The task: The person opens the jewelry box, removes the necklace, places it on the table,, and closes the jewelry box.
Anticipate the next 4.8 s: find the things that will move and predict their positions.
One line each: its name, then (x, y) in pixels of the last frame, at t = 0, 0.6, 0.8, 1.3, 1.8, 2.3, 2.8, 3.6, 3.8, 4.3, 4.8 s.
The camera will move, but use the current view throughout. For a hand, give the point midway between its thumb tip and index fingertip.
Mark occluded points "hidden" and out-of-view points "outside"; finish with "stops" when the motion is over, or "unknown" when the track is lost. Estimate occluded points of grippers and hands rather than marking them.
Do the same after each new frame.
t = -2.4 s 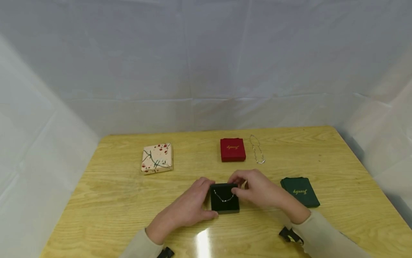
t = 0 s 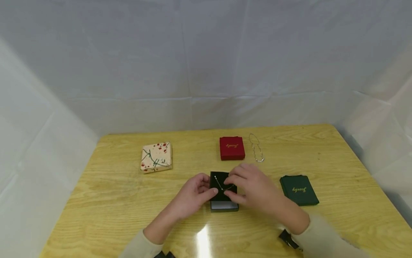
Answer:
thin silver beaded necklace: (222, 188) (219, 184) (218, 184) (221, 180) (223, 173) (220, 171) (218, 171) (228, 173) (230, 174) (233, 173) (236, 171)
right hand: (220, 186) (215, 189) (215, 189) (220, 181) (220, 171) (214, 169) (212, 167) (218, 165) (220, 164) (226, 162) (232, 161)

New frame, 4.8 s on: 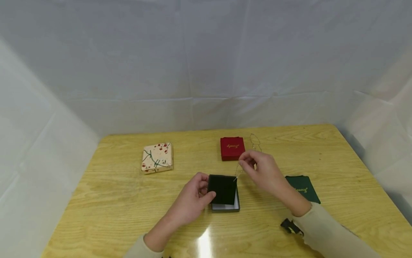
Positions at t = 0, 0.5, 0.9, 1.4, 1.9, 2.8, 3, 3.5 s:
thin silver beaded necklace: (237, 172) (236, 170) (234, 171) (233, 169) (235, 170) (257, 149) (271, 146) hidden
right hand: (233, 162) (231, 161) (229, 161) (228, 161) (232, 157) (257, 139) (267, 135) unknown

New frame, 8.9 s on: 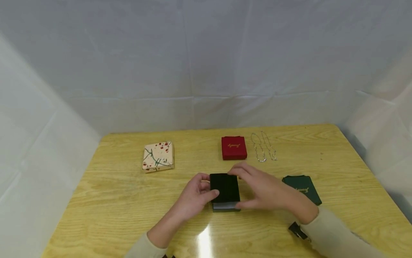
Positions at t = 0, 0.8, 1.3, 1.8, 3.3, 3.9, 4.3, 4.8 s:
black velvet insert pad: (225, 188) (230, 187) (234, 190) (236, 192) (226, 195) stops
left hand: (210, 183) (208, 181) (211, 185) (211, 191) stops
right hand: (226, 187) (228, 189) (232, 192) (232, 193) (227, 199) (226, 197) stops

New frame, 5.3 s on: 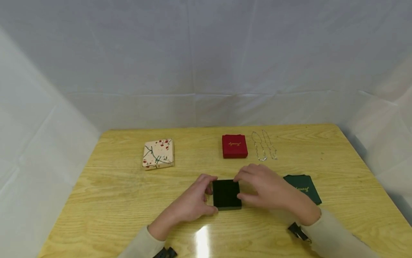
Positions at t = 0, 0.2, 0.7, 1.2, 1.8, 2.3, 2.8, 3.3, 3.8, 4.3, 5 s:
green jewelry box lid: (305, 188) (305, 188) (305, 188) (305, 188) (302, 191) (299, 190) (289, 185) (268, 186) (249, 190) (236, 193) (226, 195)
right hand: (230, 187) (238, 184) (263, 180) (283, 184) (289, 188) (286, 187) (276, 182) (257, 181) (238, 185) (227, 188) (220, 189)

